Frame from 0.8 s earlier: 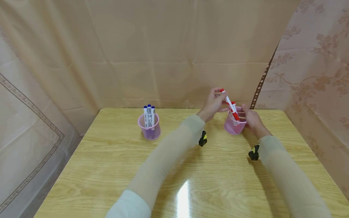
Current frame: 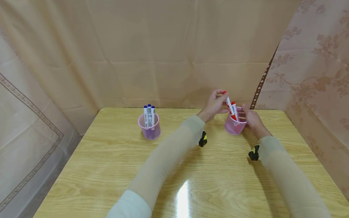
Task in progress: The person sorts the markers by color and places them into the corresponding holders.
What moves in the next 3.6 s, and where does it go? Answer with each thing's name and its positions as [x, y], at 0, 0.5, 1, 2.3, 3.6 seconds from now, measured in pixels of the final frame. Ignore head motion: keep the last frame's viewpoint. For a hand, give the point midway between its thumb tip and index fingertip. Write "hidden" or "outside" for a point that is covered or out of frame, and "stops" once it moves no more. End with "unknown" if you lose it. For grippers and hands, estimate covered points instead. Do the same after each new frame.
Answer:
white marker with red cap: [231, 108] [231, 110] [231, 112] [233, 116] [233, 118]
left hand: [228, 94] [229, 96] [228, 98] [231, 102] [232, 104]

